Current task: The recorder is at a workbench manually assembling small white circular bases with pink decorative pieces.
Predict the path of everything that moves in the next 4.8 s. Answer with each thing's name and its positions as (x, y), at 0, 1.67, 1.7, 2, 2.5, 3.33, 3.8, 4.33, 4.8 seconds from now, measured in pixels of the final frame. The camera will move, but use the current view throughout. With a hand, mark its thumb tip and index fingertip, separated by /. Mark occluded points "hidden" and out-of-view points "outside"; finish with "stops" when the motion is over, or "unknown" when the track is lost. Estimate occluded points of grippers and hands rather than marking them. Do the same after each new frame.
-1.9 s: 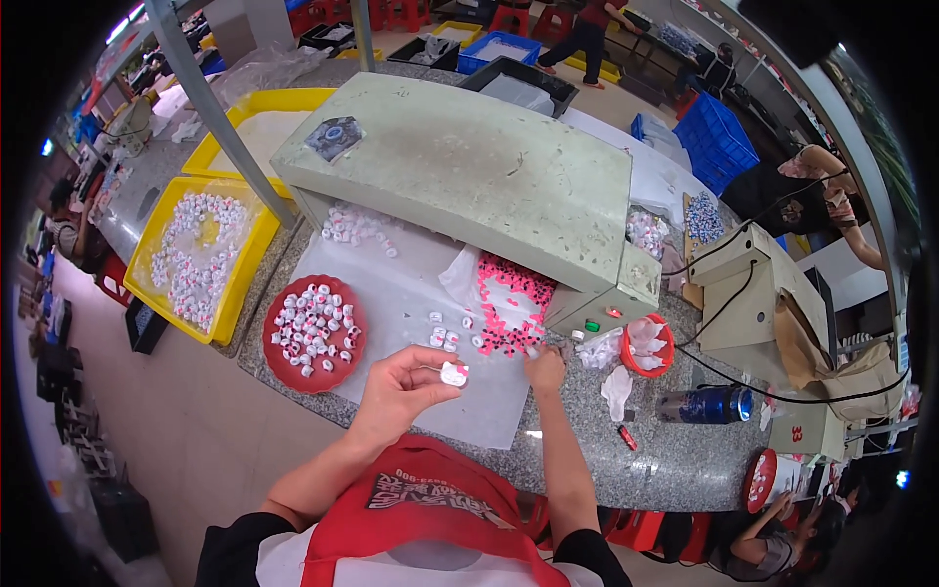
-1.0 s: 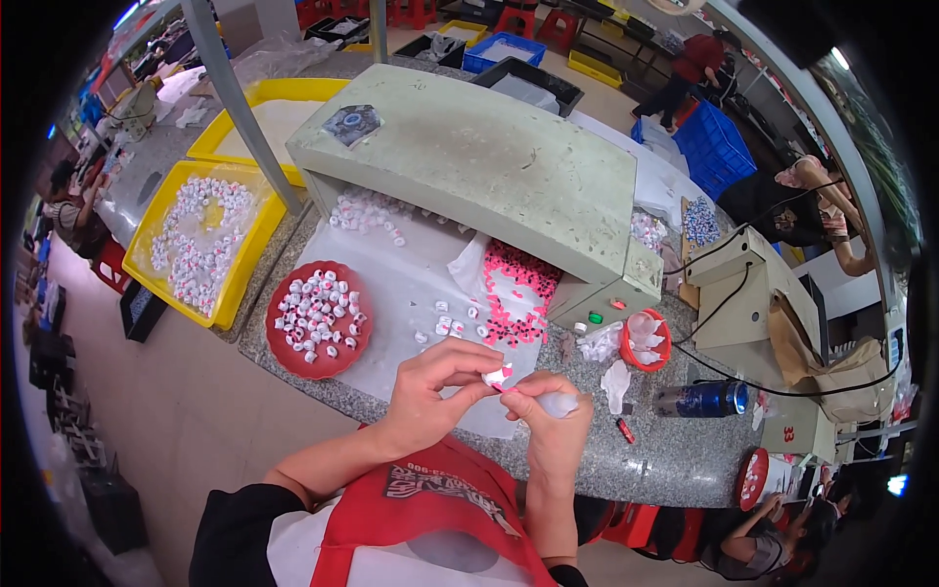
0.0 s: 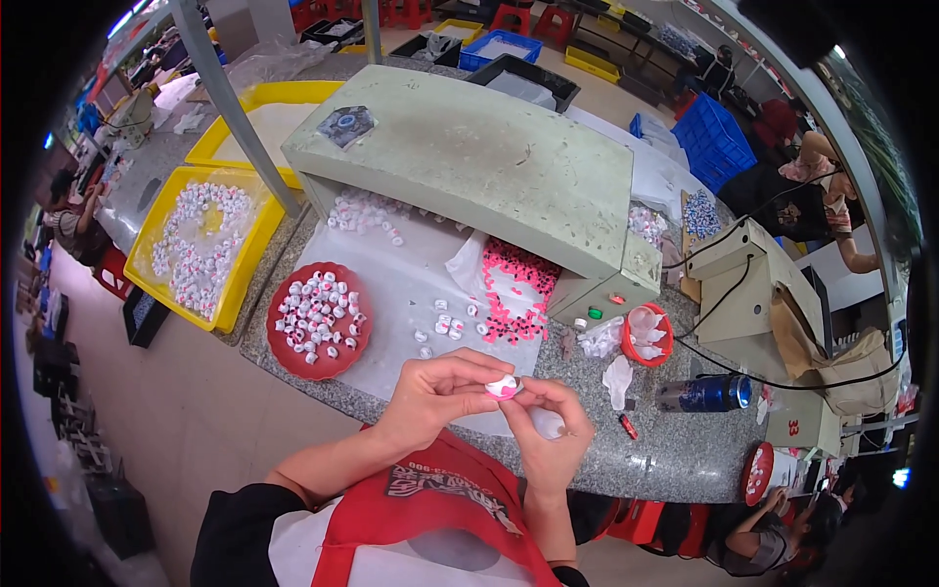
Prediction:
small glue bottle: (547, 423) (526, 413) (531, 411) (545, 408) (520, 389) (514, 390) (559, 393) (542, 431) (538, 436)
white circular base: (502, 386) (492, 380) (496, 379) (499, 397) (476, 380) hidden hidden hidden hidden
white circular base: (440, 304) (440, 304) (440, 304) (440, 304) (440, 304) (442, 298) (485, 342) (485, 351) (479, 351)
left hand: (489, 403)/(500, 377) (481, 380)/(491, 354) (483, 383)/(493, 355) (489, 408)/(495, 376) (472, 389)/(477, 372) (440, 305)/(448, 293) (473, 349)/(491, 316) (480, 370)/(487, 330) (473, 371)/(483, 331)
right hand: (505, 403)/(521, 388) (497, 391)/(509, 374) (496, 391)/(507, 375) (500, 402)/(508, 390) (481, 381)/(485, 374) (486, 382)/(496, 376) (552, 398)/(574, 374) (533, 427)/(546, 413) (526, 428)/(534, 417)

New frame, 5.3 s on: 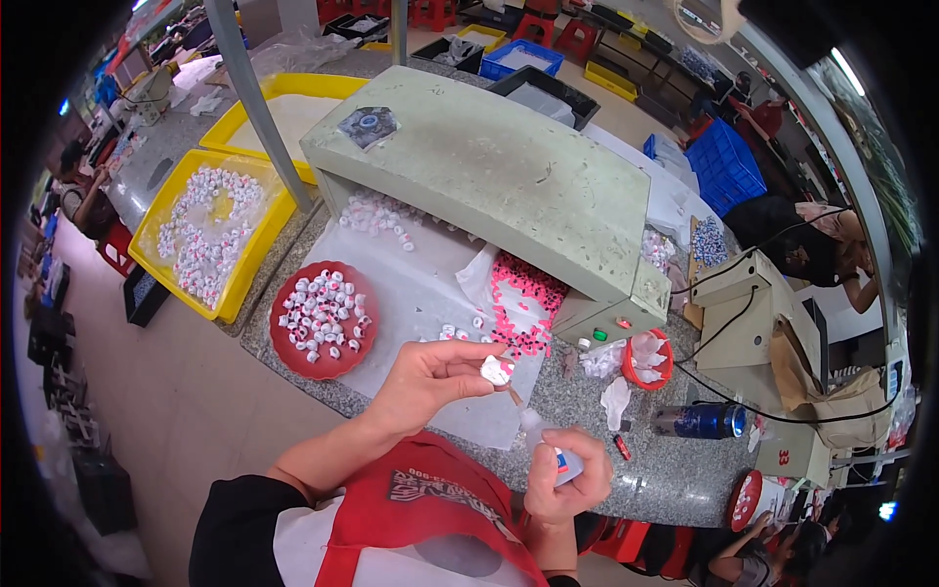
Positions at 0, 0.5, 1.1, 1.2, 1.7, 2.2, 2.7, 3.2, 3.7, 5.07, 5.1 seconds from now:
small glue bottle: (553, 453) (558, 440) (521, 356) (521, 355) (541, 367) (542, 375) (545, 419) (543, 437) (541, 431) (525, 441) (522, 445)
white circular base: (496, 370) (497, 366) (478, 366) (471, 366) (467, 370) (473, 376) (490, 388) (498, 404) (494, 400) (504, 393) (504, 395)
pink decorative piece: hidden hidden hidden hidden hidden hidden (488, 398) (504, 409) (502, 405) hidden hidden
left hand: (487, 388)/(500, 350) (487, 382)/(499, 344) (471, 383)/(482, 351) (467, 381)/(474, 348) (461, 383)/(470, 354) (469, 389)/(477, 356) (478, 405)/(493, 376) (487, 408)/(505, 391) (488, 403)/(503, 391) (488, 395)/(505, 383) (487, 394)/(504, 383)
right hand: (542, 441)/(554, 432) (549, 435)/(564, 413) (511, 358)/(522, 349) (511, 361)/(523, 351) (512, 371)/(521, 366) (517, 374)/(521, 370) (499, 404)/(508, 399) (505, 417)/(513, 407) (501, 413)/(509, 405) stops

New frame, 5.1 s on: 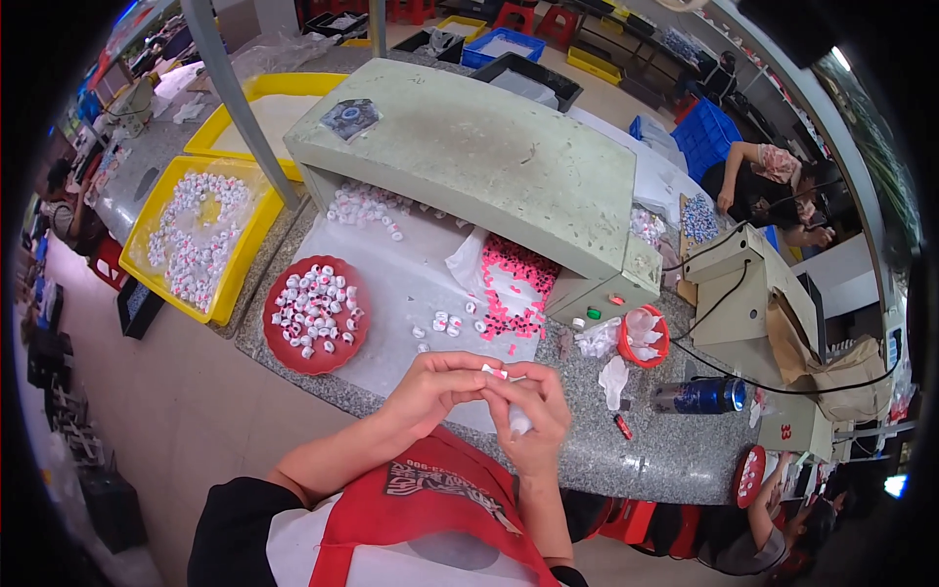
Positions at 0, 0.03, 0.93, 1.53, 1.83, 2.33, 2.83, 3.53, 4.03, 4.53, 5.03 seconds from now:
small glue bottle: (519, 420) (516, 424) (570, 411) (595, 414) (555, 425) (495, 391) (502, 391) (540, 438) (529, 436) (537, 435) (544, 436)
white circular base: (494, 373) (494, 374) (498, 382) (500, 386) (508, 400) (366, 334) hidden hidden hidden hidden hidden
white circular base: (418, 332) (418, 332) (418, 332) (418, 332) (418, 332) (418, 332) (420, 325) (475, 354) stops
crumpled white tissue: (613, 382) (613, 382) (498, 373) (567, 373) stops
left hand: (478, 375)/(494, 362) (477, 375)/(494, 362) (489, 388)/(503, 373) (487, 375)/(500, 378) (497, 408)/(507, 392) (365, 343)/(360, 333) (425, 332)/(428, 321) (472, 371)/(478, 336) (470, 373)/(477, 340) (467, 372)/(473, 336) (466, 371)/(471, 335)
right hand: (491, 392)/(497, 382) (490, 393)/(496, 384) (541, 390)/(545, 372) (579, 398)/(591, 381) (508, 413)/(520, 393) (462, 384)/(466, 378) (479, 387)/(494, 367) (523, 429)/(542, 415) (513, 422)/(529, 412) (521, 428)/(534, 418) (527, 428)/(540, 417)

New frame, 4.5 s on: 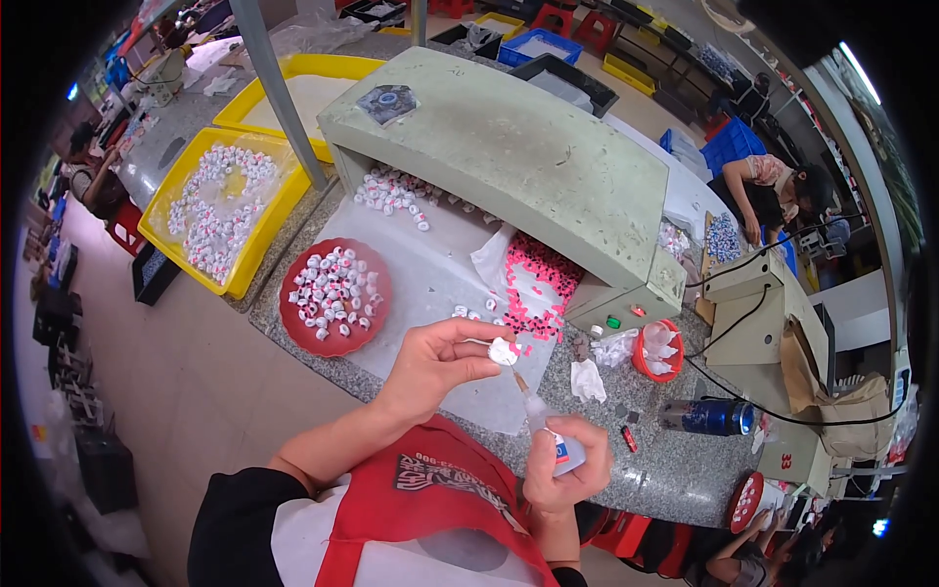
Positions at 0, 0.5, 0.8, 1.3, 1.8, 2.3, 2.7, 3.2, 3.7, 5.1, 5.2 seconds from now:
small glue bottle: (556, 440) (562, 441) (561, 439) (562, 425) (533, 352) (532, 356) (552, 409) (553, 416) (557, 412) (557, 428) (564, 431)
white circular base: (503, 351) (504, 352) (505, 355) (500, 350) (495, 348) (499, 354) (513, 367) (517, 375) (526, 374) (560, 418) (560, 420)
left hand: (492, 369)/(502, 334) (491, 368)/(501, 333) (492, 372)/(504, 337) (492, 370)/(504, 337) (483, 367)/(491, 335) (489, 369)/(496, 339) (501, 381)/(511, 354) (501, 388)/(517, 365) (509, 375)/(524, 366) (520, 387)/(524, 371) (510, 399)/(518, 381)
right hand: (540, 431)/(555, 422) (546, 431)/(561, 423) (545, 430)/(558, 421) (554, 417)/(566, 398) (527, 352)/(537, 351) (527, 357)/(537, 354) (520, 387)/(525, 380) (518, 391)/(527, 381) (524, 391)/(534, 375) (536, 420)/(547, 407) (539, 422)/(550, 409)

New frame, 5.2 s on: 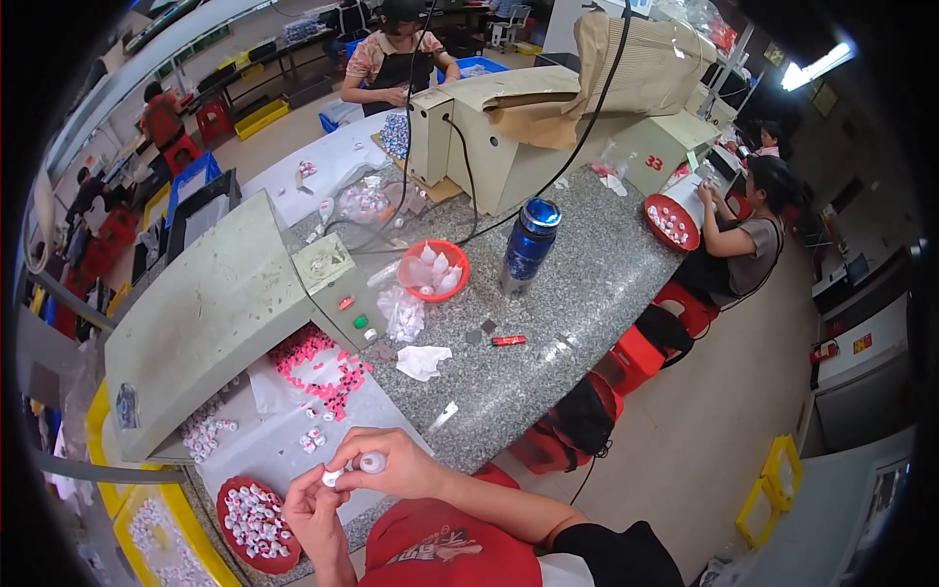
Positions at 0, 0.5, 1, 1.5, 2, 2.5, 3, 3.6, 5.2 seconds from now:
small glue bottle: (371, 462) (393, 460) (369, 466) (363, 459) (374, 434) (362, 441) (353, 448) (353, 470) (359, 460)
white circular base: (333, 477) (353, 479) (338, 485) (339, 477) hidden hidden hidden hidden hidden
white circular base: (310, 412) (310, 412) (310, 412) (310, 412) (310, 412) (301, 445) (318, 469) (320, 481) (311, 484)
left hand: (328, 485)/(318, 469) (357, 493)/(342, 471) (340, 496)/(326, 480) (343, 483)/(338, 474) (293, 451)/(278, 444) (308, 458)/(286, 438) (321, 481)/(299, 462) (311, 490)/(318, 459) (305, 500)/(298, 465)
right hand: (345, 482)/(337, 468) (363, 482)/(355, 468) (344, 488)/(338, 476) (341, 471)/(342, 471) (353, 447)/(357, 437) (334, 445)/(323, 431) (328, 462)/(316, 458) (326, 484)/(312, 473) (340, 474)/(328, 451)

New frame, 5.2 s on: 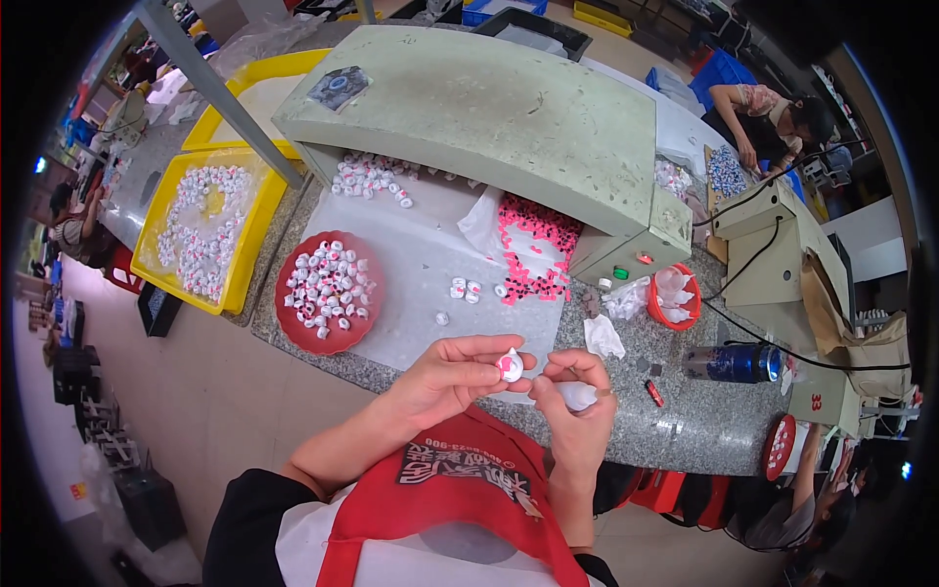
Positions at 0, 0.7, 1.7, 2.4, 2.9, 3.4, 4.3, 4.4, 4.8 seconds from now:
small glue bottle: (574, 395) (561, 384) (584, 373) (617, 416) (585, 453) (578, 449) (583, 451) stops
white circular base: (500, 291) (500, 291) (499, 289) (533, 349) (530, 367) stops
left hand: (491, 373)/(518, 340) (496, 361)/(513, 342) (498, 293)/(501, 284) (526, 363)/(537, 325) (517, 379)/(529, 339) stops
right hand: (538, 383)/(555, 359) (528, 376)/(548, 350) (568, 368)/(571, 362) (607, 422)/(624, 388) (566, 445)/(591, 430) (560, 438)/(582, 424) (568, 439)/(581, 431) stops

